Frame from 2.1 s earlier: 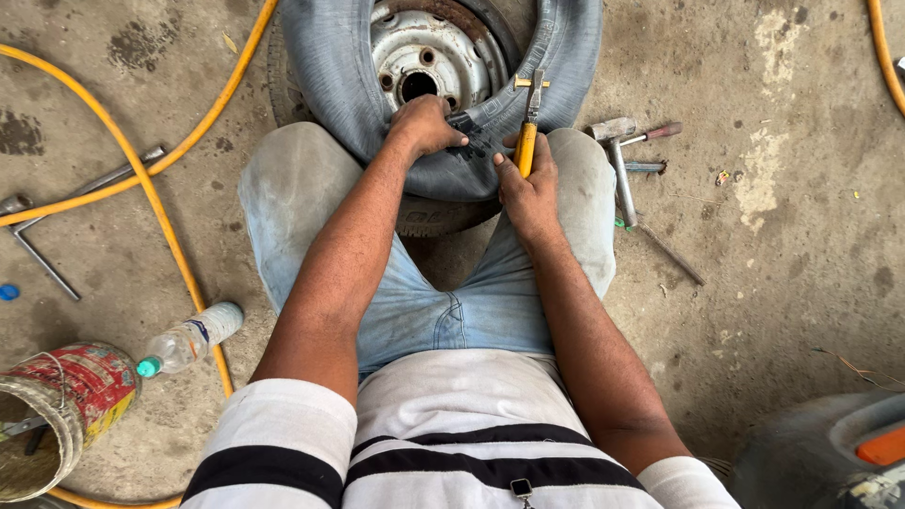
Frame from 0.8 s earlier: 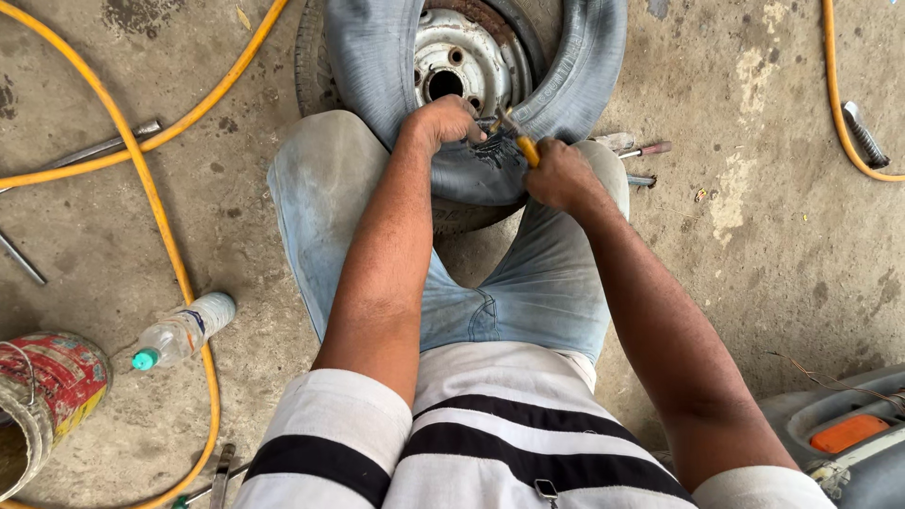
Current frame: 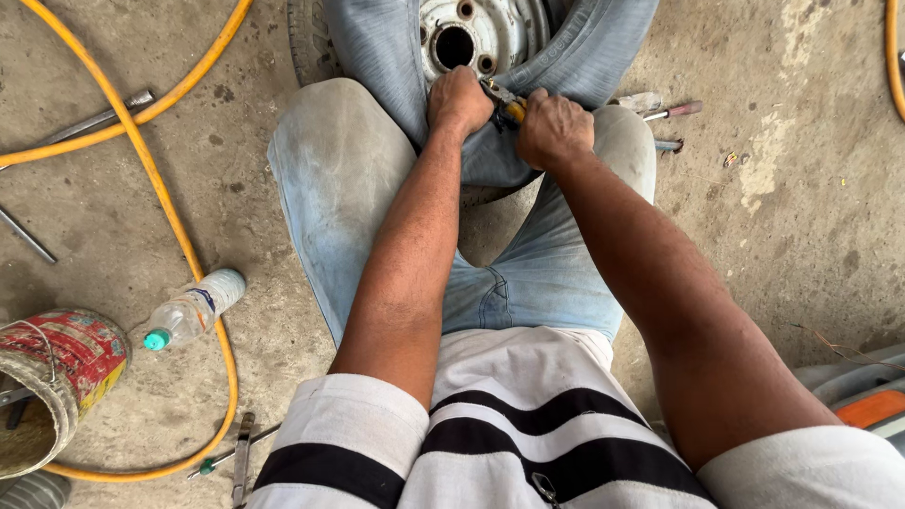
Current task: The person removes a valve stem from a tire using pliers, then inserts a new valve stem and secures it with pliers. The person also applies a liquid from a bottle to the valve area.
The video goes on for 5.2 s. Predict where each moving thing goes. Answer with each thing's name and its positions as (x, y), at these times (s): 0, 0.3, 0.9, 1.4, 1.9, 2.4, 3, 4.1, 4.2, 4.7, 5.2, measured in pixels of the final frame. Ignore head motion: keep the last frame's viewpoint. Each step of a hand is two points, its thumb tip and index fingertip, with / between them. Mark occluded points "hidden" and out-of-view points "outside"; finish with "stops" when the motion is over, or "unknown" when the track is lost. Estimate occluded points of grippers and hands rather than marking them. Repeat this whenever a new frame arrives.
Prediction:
grey rubber inner tube: (389, 64) (390, 74) (394, 59) (400, 46) (388, 29) (389, 12) (497, 16) outside outside outside outside
yellow-handled pliers: (509, 105) (507, 97) (511, 74) (496, 47) (492, 27) (509, 17) (563, 160) (524, 44) (521, 70) (511, 71) (499, 79)
brass valve stem: (489, 85) (486, 74) (493, 48) (491, 28) (490, 7) outside (599, 126) (501, 12) (501, 43) hidden hidden
left hand: (475, 108)/(474, 92) (473, 97)/(467, 81) (483, 75)/(479, 68) (491, 32)/(488, 18) (480, 8)/(474, 7) outside (592, 106)/(594, 95) (498, 51)/(486, 30) (501, 59)/(490, 32) (513, 45)/(504, 36) (477, 48)/(441, 52)
right hand: (532, 124)/(541, 111) (524, 114)/(538, 105) (529, 100)/(534, 93) (512, 69)/(523, 56) (499, 56)/(504, 50) (519, 52)/(531, 46) (547, 150)/(547, 144) (528, 77)/(542, 64) (528, 84)/(537, 72) (516, 92)/(524, 81) (513, 99)/(522, 87)

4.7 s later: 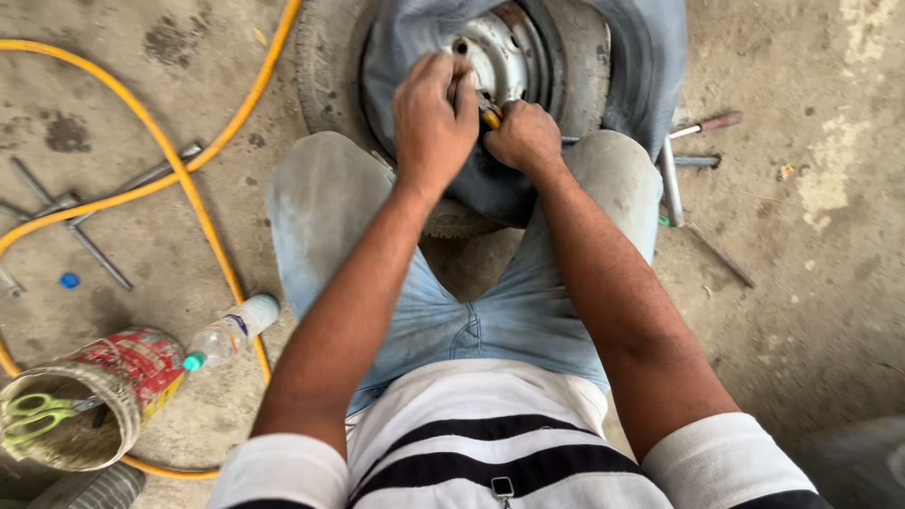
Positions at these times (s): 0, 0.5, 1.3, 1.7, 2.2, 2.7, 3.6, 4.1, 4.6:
grey rubber inner tube: (417, 35) (412, 55) (439, 5) (428, 25) outside outside (389, 56) (376, 65) (381, 77)
yellow-handled pliers: (489, 116) (479, 123) (579, 127) (583, 156) (585, 137) (619, 116) (562, 115) (517, 137) (517, 146)
brass valve stem: hidden hidden (585, 69) (595, 100) (596, 80) (642, 57) (576, 55) (513, 92) (506, 108)
left hand: (466, 99)/(458, 91) (447, 100)/(414, 105) (469, 129)/(455, 120) (470, 174)/(455, 146) (481, 21)/(464, 43) outside (507, 118)/(485, 114) (504, 121)/(497, 118) (493, 111)/(496, 106)
right hand: (494, 136)/(504, 124) (492, 142)/(505, 129) (539, 145)/(552, 149) (544, 154)/(558, 155) (546, 149)/(561, 148) (570, 128)/(582, 130) (537, 120)/(531, 99) (496, 151)/(499, 153) (498, 166)/(501, 167)

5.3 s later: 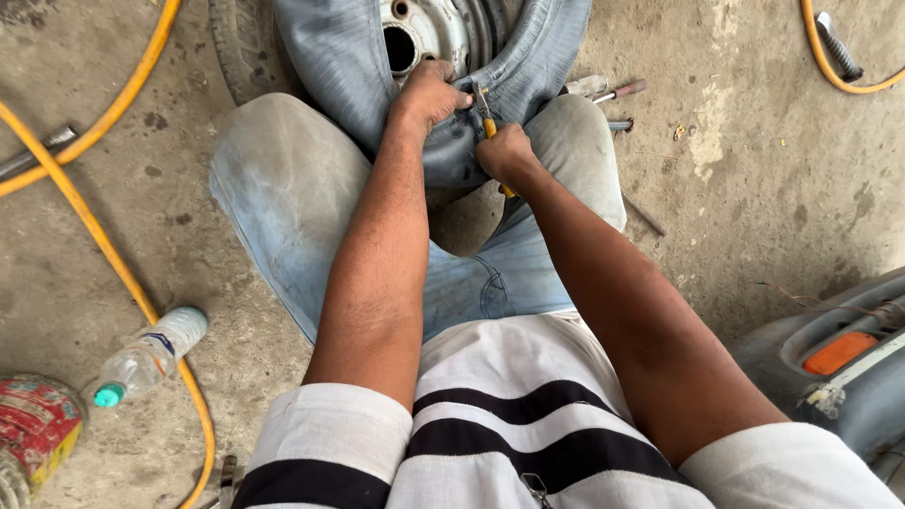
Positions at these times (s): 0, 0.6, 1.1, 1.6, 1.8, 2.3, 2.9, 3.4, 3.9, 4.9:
grey rubber inner tube: (351, 71) (379, 98) (372, 81) (366, 74) (360, 70) (380, 87) (365, 85) (362, 91) (350, 83) (388, 65)
yellow-handled pliers: (488, 124) (489, 91) (523, 136) (509, 110) (507, 104) (495, 108) (476, 106) (470, 176) (453, 118) hidden
brass valve stem: (478, 93) (492, 97) (505, 100) (483, 100) (483, 87) (483, 85) (473, 68) (489, 144) (434, 84) hidden
left hand: (471, 100)/(454, 71) (459, 89)/(454, 73) (484, 128)/(468, 97) (474, 114)/(464, 82) (482, 107)/(459, 73) (465, 103)/(458, 98) (452, 75)/(445, 62) (470, 140)/(486, 123) (427, 110)/(422, 104) (506, 105)/(492, 82)
right hand: (488, 147)/(500, 148) (502, 118)/(517, 100) (502, 152)/(511, 158) (521, 132)/(529, 129) (531, 121)/(528, 112) (502, 124)/(511, 124) (466, 99)/(474, 102) (454, 175)/(451, 179) (461, 136)/(470, 136) (425, 27)/(434, 22)

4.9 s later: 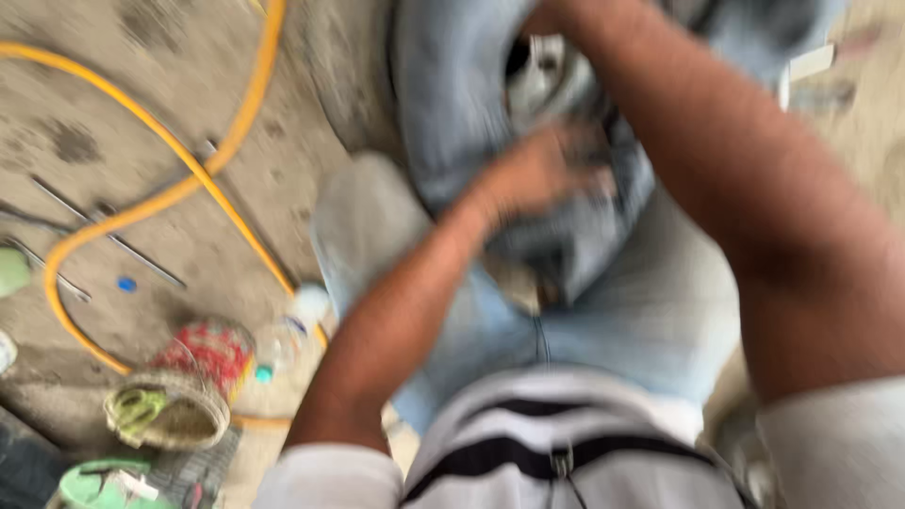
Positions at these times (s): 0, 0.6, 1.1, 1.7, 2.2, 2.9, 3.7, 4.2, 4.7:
grey rubber inner tube: (460, 106) (434, 127) (422, 153) (421, 144) (421, 144) (430, 159) (438, 152) stops
yellow-handled pliers: hidden (660, 184) (637, 240) (594, 206) (584, 190) (566, 173) (562, 162) (557, 152) (562, 151)
brass valve stem: hidden (649, 115) (628, 190) (550, 194) (545, 185) (535, 171) (534, 161) (534, 151) (541, 145)
left hand: (598, 183)/(586, 136) (567, 218)/(552, 192) (555, 211)/(550, 179) (533, 214)/(539, 193) (531, 209)/(536, 192) (544, 205)/(539, 172) (544, 192)/(544, 158) (548, 181)/(551, 160) (549, 180)/(551, 163)
right hand: (512, 42)/(524, 32) (618, 226)/(624, 206) (609, 258)/(600, 241) (607, 227)/(618, 212) (603, 209)/(607, 197) (586, 180)/(594, 154) (578, 174)/(586, 159) (577, 150)/(584, 139) (574, 160)/(584, 140)

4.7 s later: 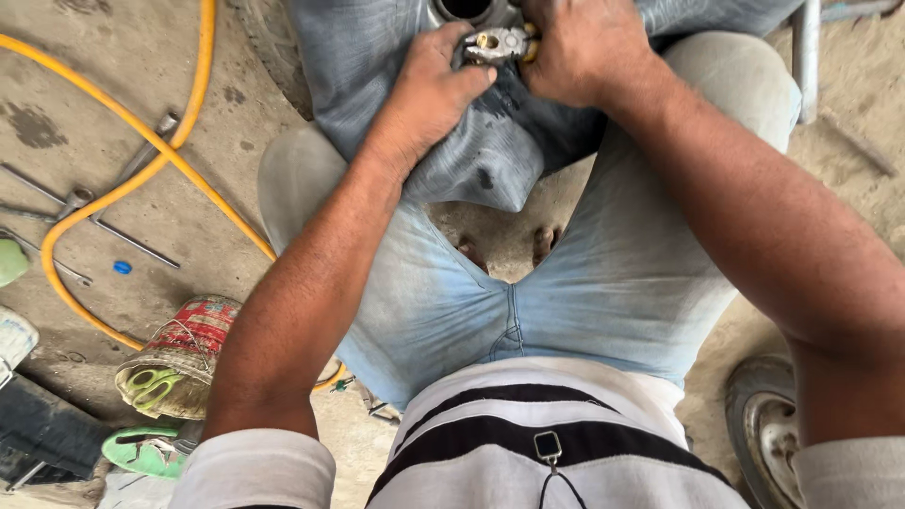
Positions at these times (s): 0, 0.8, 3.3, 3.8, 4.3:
grey rubber inner tube: (361, 64) (372, 48) (364, 40) (357, 13) (359, 9)
yellow-handled pliers: (512, 45) (516, 42) hidden (519, 31) (514, 6)
left hand: (491, 80)/(496, 60) (502, 75)/(507, 63) (499, 46)/(495, 31) (483, 52)/(481, 44) (498, 54)/(509, 21)

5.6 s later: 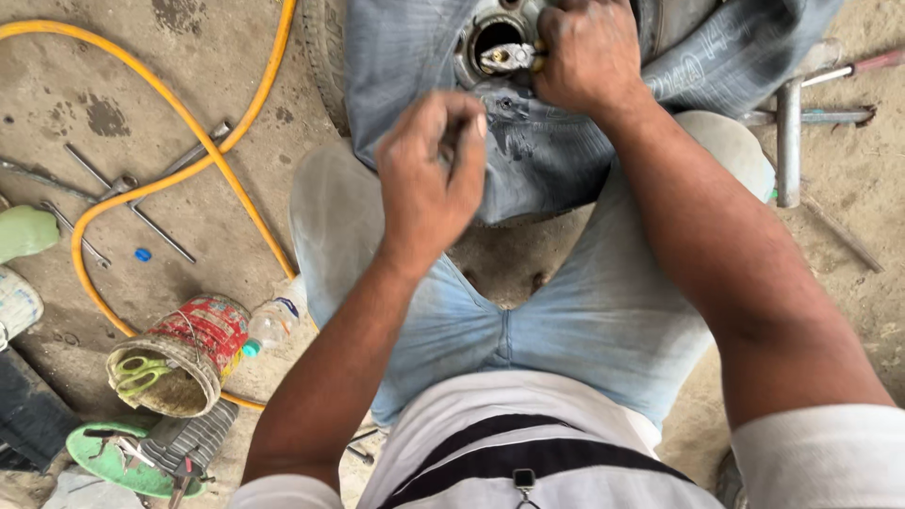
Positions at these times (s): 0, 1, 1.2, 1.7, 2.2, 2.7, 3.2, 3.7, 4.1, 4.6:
grey rubber inner tube: (410, 64) (545, 54) (446, 56) (436, 55) (475, 82) (418, 62) (444, 58) (439, 61) (440, 69) (399, 107)
yellow-handled pliers: (520, 58) (787, 287) (796, 288) (840, 345) (870, 430) (813, 317) (841, 329) (816, 294) (772, 261) (722, 200)
brass valve stem: (498, 58) (875, 274) (884, 275) outside outside (891, 314) outside (902, 285) (853, 232) (776, 135)
left hand: (475, 131)/(475, 123) outside/(498, 27) outside (575, 68)/(575, 73) (669, 76)/(669, 75) outside (572, 57)/(565, 52) (564, 91)/(548, 93) (600, 108)/(569, 95) (562, 78)/(526, 80)
right hand: (546, 63)/(556, 49) (760, 250)/(751, 263) (769, 252)/(756, 263) (816, 315)/(794, 319) (852, 407)/(807, 397) (768, 291)/(761, 295) (803, 297)/(788, 297) (774, 265)/(766, 274) (727, 235)/(730, 238) (650, 217)/(680, 189)

